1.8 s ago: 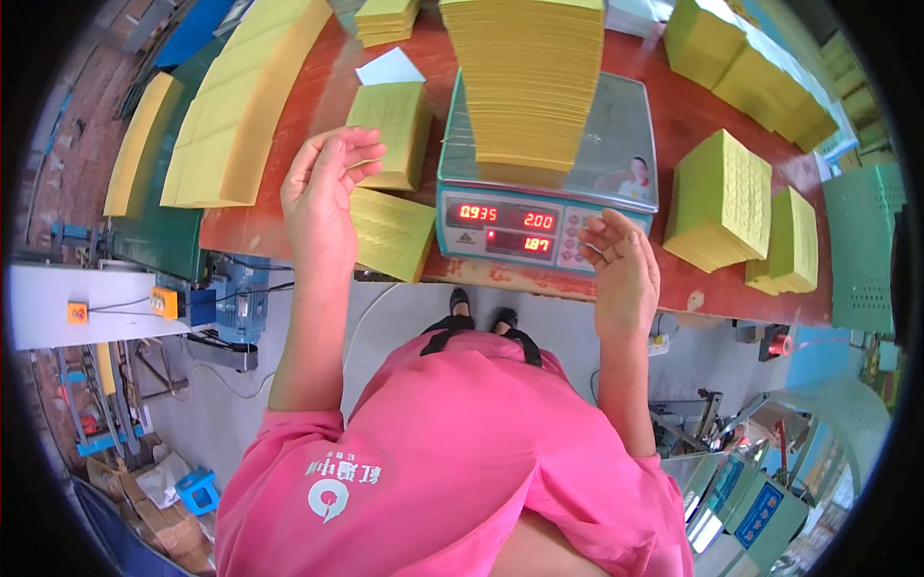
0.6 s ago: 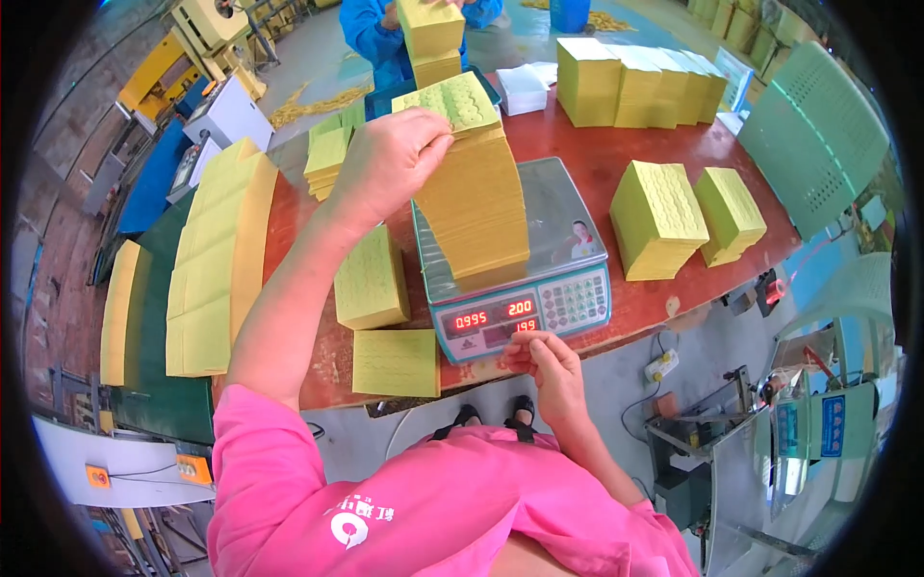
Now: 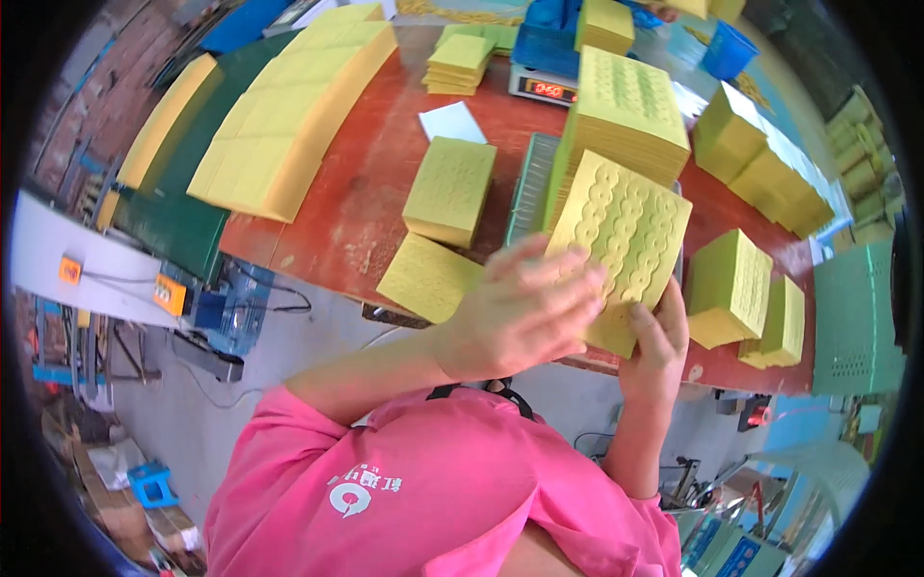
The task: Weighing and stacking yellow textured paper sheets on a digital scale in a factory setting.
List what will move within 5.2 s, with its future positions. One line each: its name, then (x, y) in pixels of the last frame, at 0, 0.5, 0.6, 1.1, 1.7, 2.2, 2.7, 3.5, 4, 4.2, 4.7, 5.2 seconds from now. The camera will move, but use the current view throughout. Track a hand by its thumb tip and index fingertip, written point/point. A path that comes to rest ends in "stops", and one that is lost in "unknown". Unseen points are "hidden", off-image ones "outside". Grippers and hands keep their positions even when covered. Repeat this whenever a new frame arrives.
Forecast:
tall stack of yellow paper: (624, 123) (624, 123) (624, 123) (624, 123) (624, 123) (624, 123) (624, 123) (624, 123) (624, 123) (624, 123) (614, 138) (675, 202)
thin bunch of yellow sheets: (618, 248) (449, 309) (434, 302) (395, 300) (384, 310) (405, 301) hidden hidden hidden hidden hidden hidden
small stack of yellow paper: (430, 278) (430, 278) (430, 278) (430, 278) (430, 278) (409, 306) (374, 281) (356, 251) (374, 251) stops
left hand: (573, 325)/(583, 290) (422, 326)/(432, 327) (414, 325)/(424, 324) (376, 318)/(388, 316) (351, 318)/(370, 309) (374, 311)/(384, 308) (359, 303)/(360, 281) (338, 276)/(343, 261) (348, 265)/(356, 259) (345, 255)/(341, 244) (531, 125)/(543, 128) (564, 195)/(562, 186)
right hand: (638, 312)/(642, 263) (492, 323)/(493, 301) (478, 312)/(481, 288) (451, 298)/(462, 270) (460, 336)/(475, 324) (458, 329)/(454, 320) (417, 321)/(427, 300) (394, 281)/(404, 247) (399, 281)/(414, 255) (424, 301)/(434, 279) (649, 215)/(648, 200) (653, 284)/(657, 258)

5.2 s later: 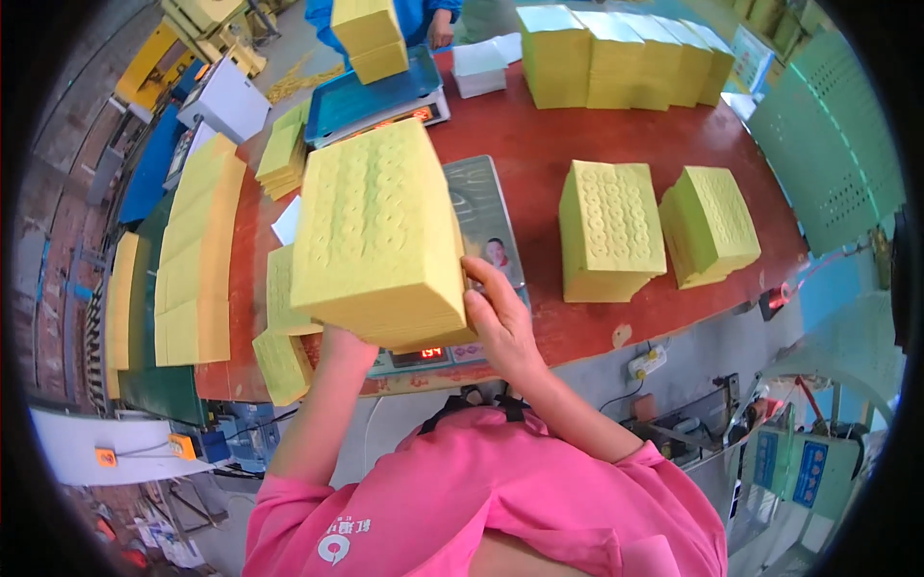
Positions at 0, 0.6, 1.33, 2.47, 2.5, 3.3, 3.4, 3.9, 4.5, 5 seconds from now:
tall stack of yellow paper: (383, 234) (395, 246) (724, 78) (755, 105) stops
left hand: (341, 266)/(356, 249) (302, 229)/(339, 219) (723, 47)/(711, 59) (776, 103)/(764, 109) (789, 119)/(774, 121) (314, 400)/(302, 386) (293, 415)/(279, 406) (308, 374)/(273, 351) (284, 360)/(268, 333) (272, 377)/(270, 358)
right hand: (471, 296)/(471, 263) (474, 313)/(459, 306) (773, 138)/(753, 130) (713, 141)/(713, 145) (713, 143)/(711, 145) (419, 407)/(412, 409) (381, 441)/(378, 443) (333, 438)/(334, 440) (337, 380)/(334, 371) (316, 390)/(315, 372)

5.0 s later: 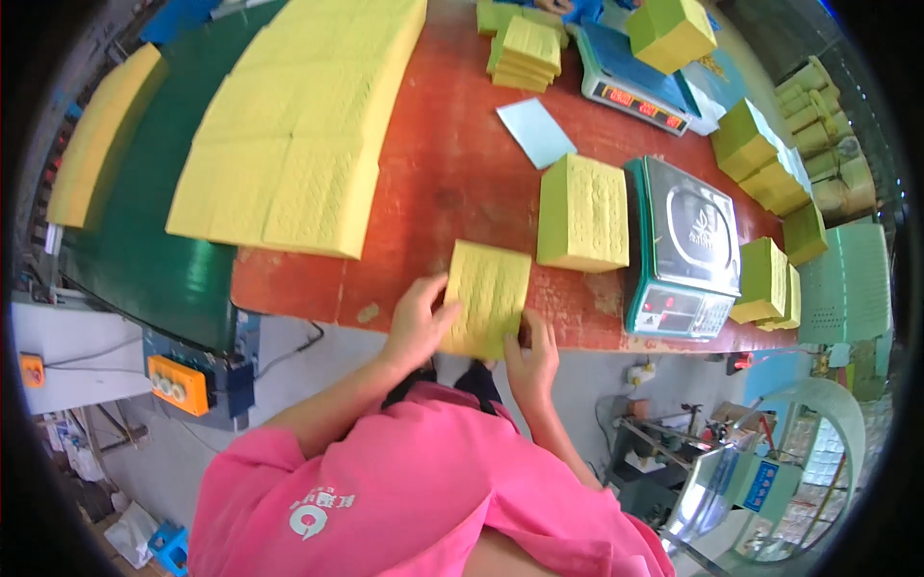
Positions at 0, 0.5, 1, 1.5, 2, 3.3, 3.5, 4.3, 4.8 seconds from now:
small stack of yellow paper: (485, 300) (474, 336) (452, 275) (502, 292) (731, 363) (767, 327) (774, 339) (782, 271) (771, 275)
left hand: (457, 307)/(449, 278) (446, 336)/(439, 293) (428, 295)/(437, 272) (471, 323)/(475, 290) (714, 364)/(708, 345) (762, 337)/(757, 314) (776, 346)/(775, 327) (786, 258)/(774, 252) (772, 264)/(760, 245)
right hand: (515, 336)/(527, 313) (492, 361)/(495, 344) (477, 310)/(492, 273) (527, 353)/(544, 309) (724, 409)/(757, 382) (771, 354)/(765, 326) (794, 366)/(814, 330) (789, 282)/(780, 275) (778, 287)/(773, 279)

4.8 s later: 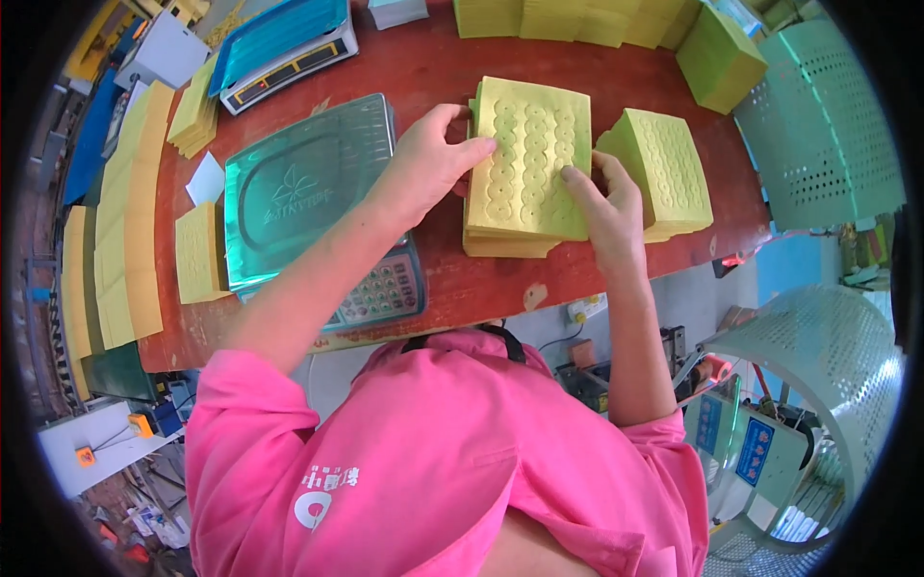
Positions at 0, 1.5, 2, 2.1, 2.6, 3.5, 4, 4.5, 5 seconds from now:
large stack of embossed yellow paper: (508, 239) (582, 302) (299, 200) (237, 199) (235, 174) (247, 182) stops
medium stack of yellow paper: (202, 252) (202, 252) (202, 252) (202, 252) (202, 252) (202, 252) (202, 252) (217, 345) (223, 351)
left hand: (495, 141)/(480, 119) (580, 280)/(571, 245) (218, 207)/(290, 184) (174, 192)/(228, 168) (201, 145)/(247, 134) (159, 308)/(169, 296) (180, 238)/(174, 222) (225, 309)/(215, 282) (215, 355)/(223, 340)
right hand: (569, 171)/(575, 158) (557, 290)/(531, 289) (430, 204)/(407, 202) (363, 174)/(346, 182) (367, 173)/(370, 158) (494, 245)/(476, 238) (349, 332)/(335, 331) (276, 366)/(276, 359) (281, 369)/(277, 363)

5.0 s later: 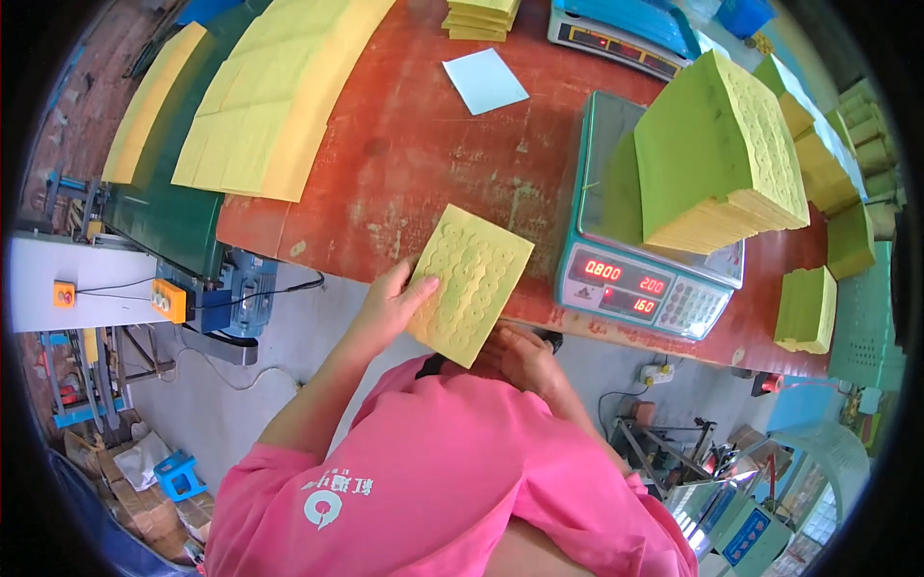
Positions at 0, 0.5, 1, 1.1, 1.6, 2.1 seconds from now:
medium stack of yellow paper: (468, 284) (439, 269) (437, 270) (442, 271) (515, 191) (515, 191)
left hand: (435, 281)/(435, 265) (402, 288)/(416, 268) (369, 279)/(388, 259) (369, 268)/(392, 252) (431, 180)/(424, 162) (827, 213)/(835, 142)
right hand: (503, 333)/(483, 321) (477, 319)/(483, 285) (487, 323)/(472, 276) (488, 319)/(471, 274) (572, 332)/(555, 299) (720, 350)/(713, 332)

